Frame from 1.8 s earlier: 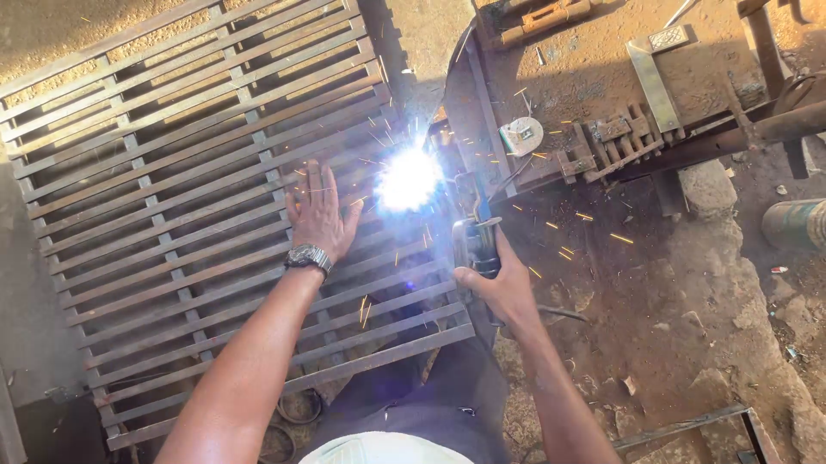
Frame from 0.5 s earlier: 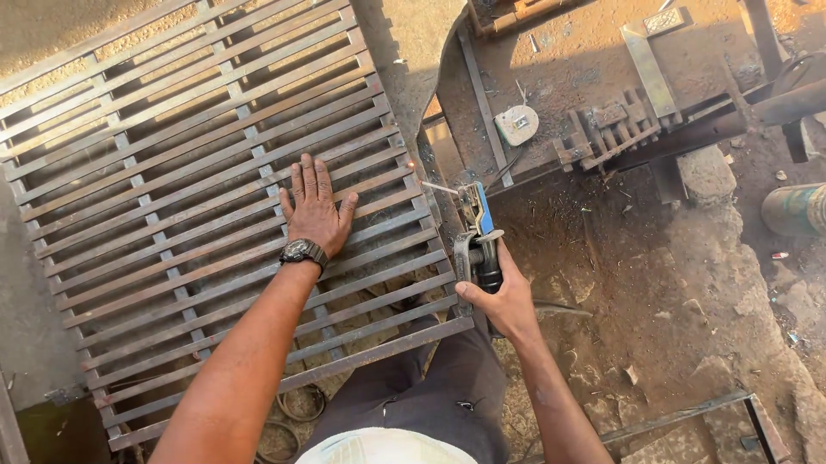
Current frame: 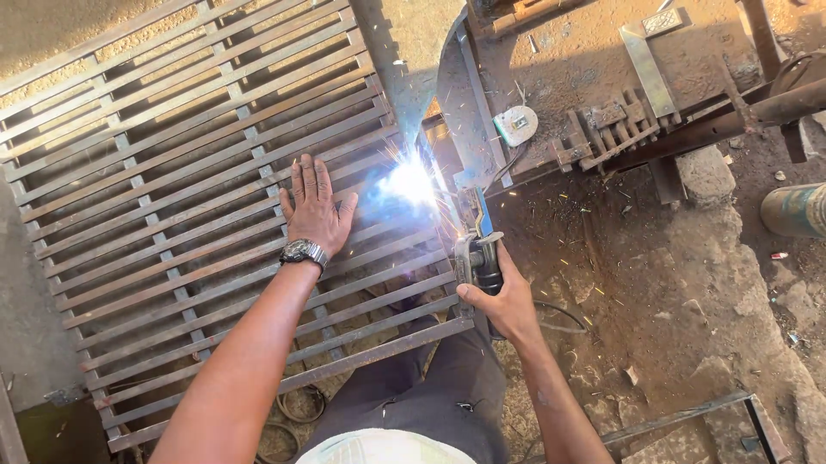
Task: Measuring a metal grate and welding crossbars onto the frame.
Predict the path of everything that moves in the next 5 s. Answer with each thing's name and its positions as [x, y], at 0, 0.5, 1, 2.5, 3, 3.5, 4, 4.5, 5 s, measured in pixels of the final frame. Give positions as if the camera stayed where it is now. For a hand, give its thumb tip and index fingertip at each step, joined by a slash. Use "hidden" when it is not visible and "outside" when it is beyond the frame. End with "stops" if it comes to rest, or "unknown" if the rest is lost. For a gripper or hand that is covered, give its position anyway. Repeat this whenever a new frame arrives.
blue and black welding electrode holder: [480, 244] [480, 244] [489, 255] [484, 260] [489, 259] [480, 261] [485, 253] [480, 252] [490, 248]
right hand: [460, 289]/[491, 235] [459, 290]/[492, 234] [468, 302]/[497, 248] [464, 309]/[497, 252] [471, 304]/[504, 253] [460, 316]/[507, 245] [457, 301]/[496, 246] [454, 300]/[494, 246] [471, 295]/[503, 239]

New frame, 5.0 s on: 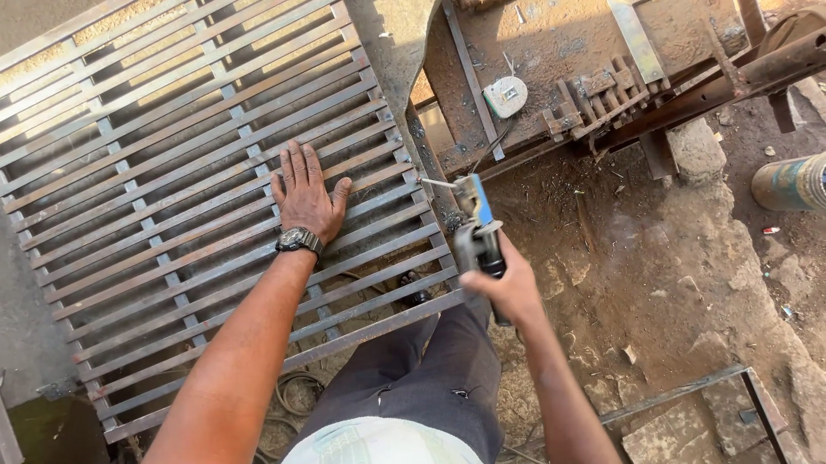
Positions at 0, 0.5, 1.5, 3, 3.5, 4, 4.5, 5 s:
blue and black welding electrode holder: [483, 233] [485, 254] [486, 255] [493, 261] [486, 284] [482, 280] [482, 281] [493, 282]
left hand: [349, 180]/[305, 147] [349, 190]/[305, 160] [351, 196]/[307, 166] [349, 196]/[305, 167] [352, 209]/[310, 178] [361, 224]/[319, 193] stops
right hand: [465, 280]/[496, 224] [456, 308]/[500, 246] [471, 298]/[483, 257] [459, 313]/[503, 252] [457, 336]/[498, 275] [454, 333]/[494, 271] [455, 333]/[491, 273] [463, 331]/[491, 281]

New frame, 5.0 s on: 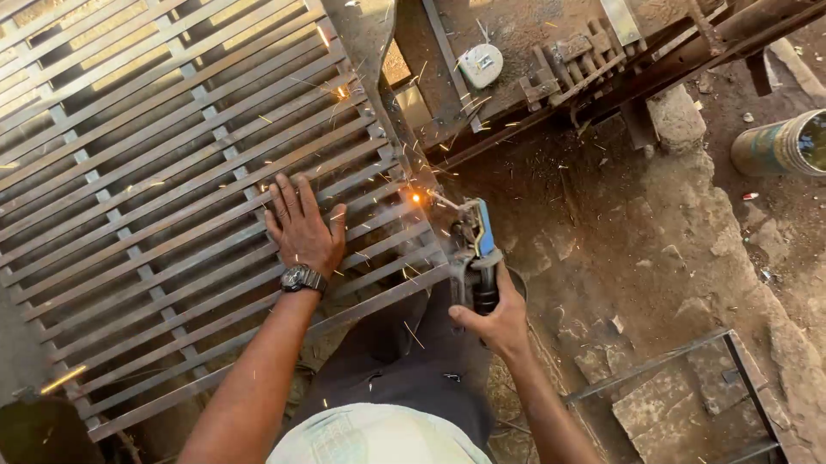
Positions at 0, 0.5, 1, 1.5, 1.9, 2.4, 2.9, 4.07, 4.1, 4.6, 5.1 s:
blue and black welding electrode holder: [480, 258] [481, 270] [477, 270] [477, 271] [485, 279] [494, 289] [492, 290] [491, 289] [491, 288] [607, 204] outside
left hand: [342, 209]/[300, 174] [346, 213]/[303, 184] [346, 217]/[302, 185] [347, 216]/[303, 186] [349, 217]/[305, 186] [352, 221]/[306, 191] [358, 237]/[315, 207] [357, 235]/[314, 202] [358, 235]/[315, 202] [367, 224]/[327, 191] [383, 220]/[340, 189]
right hand: [451, 308]/[478, 258] [455, 324]/[495, 263] [452, 323]/[492, 263] [454, 324]/[484, 264] [465, 322]/[491, 269] [474, 343]/[505, 284] [473, 344]/[506, 284] [471, 344]/[500, 282] [473, 342]/[500, 283] [574, 222]/[582, 212] [545, 0]/outside

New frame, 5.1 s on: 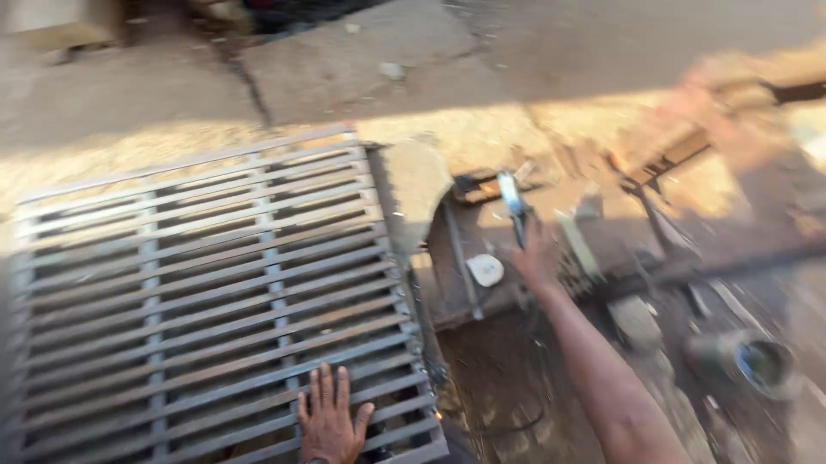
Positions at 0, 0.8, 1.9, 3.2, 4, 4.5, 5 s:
blue and black welding electrode holder: [518, 213] [524, 243] stops
white and green tape measure: [484, 269] [490, 283] outside outside outside outside [475, 460]
left hand: [367, 401]/[335, 366] [383, 420]/[351, 384] outside [347, 283]/[342, 260] [341, 282]/[341, 269] [359, 277]/[365, 269] [377, 289]/[377, 280]
right hand: [514, 246]/[535, 212] [487, 298]/[491, 267] outside outside outside/[462, 463] unknown

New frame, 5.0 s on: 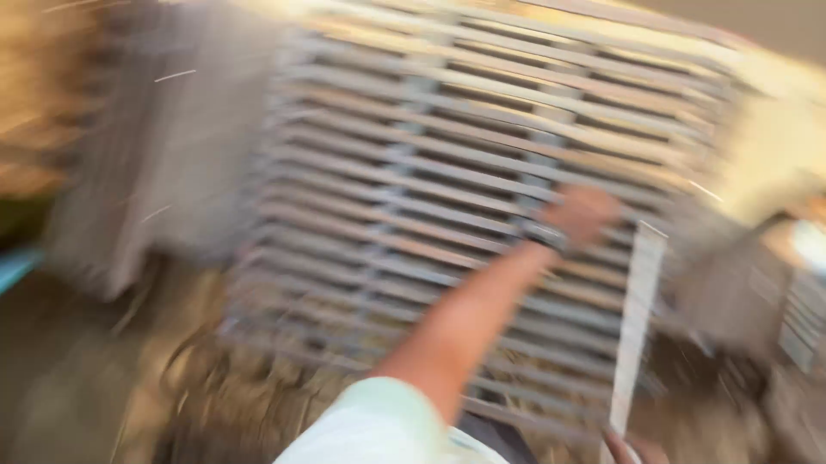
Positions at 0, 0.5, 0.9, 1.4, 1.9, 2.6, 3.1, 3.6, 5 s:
white and green tape measure: [628, 440] [636, 437] [619, 432] [612, 427] [628, 431] [627, 414] [623, 411] [622, 409] [634, 391]
left hand: [605, 224]/[612, 214] [615, 204]/[625, 192] [616, 201]/[625, 189] [615, 199]/[624, 185] [617, 183]/[623, 170] [613, 175]/[617, 161] [613, 172]/[618, 158] [613, 172]/[618, 158] [612, 149]/[623, 137]

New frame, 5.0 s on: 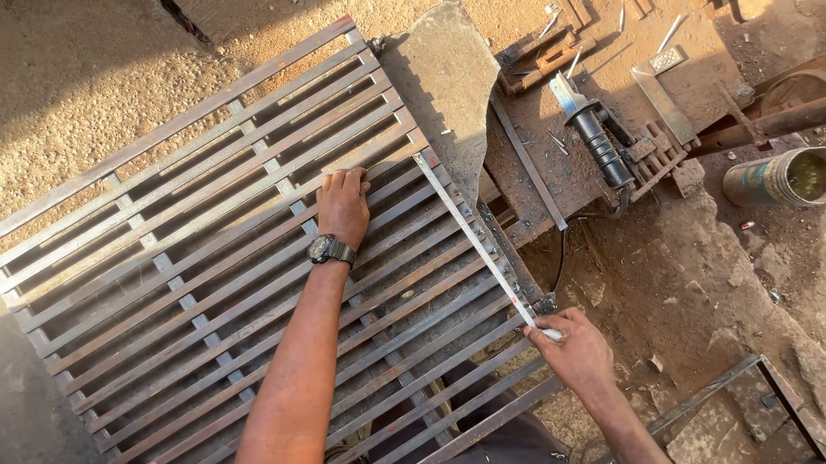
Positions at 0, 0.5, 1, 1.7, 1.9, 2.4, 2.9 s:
white and green tape measure: [550, 334] [547, 335] [575, 366] [573, 377] [571, 377] [572, 378] [563, 356]
left hand: [365, 185]/[362, 171] [364, 185]/[362, 172] [392, 200]/[384, 189] [401, 217]/[398, 207] [401, 218]/[397, 205] [400, 219]/[398, 203] [407, 214]/[393, 202]
right hand: [528, 337]/[538, 329] [526, 336]/[536, 330] [552, 363]/[561, 357] [552, 378]/[564, 366] [550, 379]/[563, 367] [551, 378]/[562, 369] [542, 355]/[552, 346]

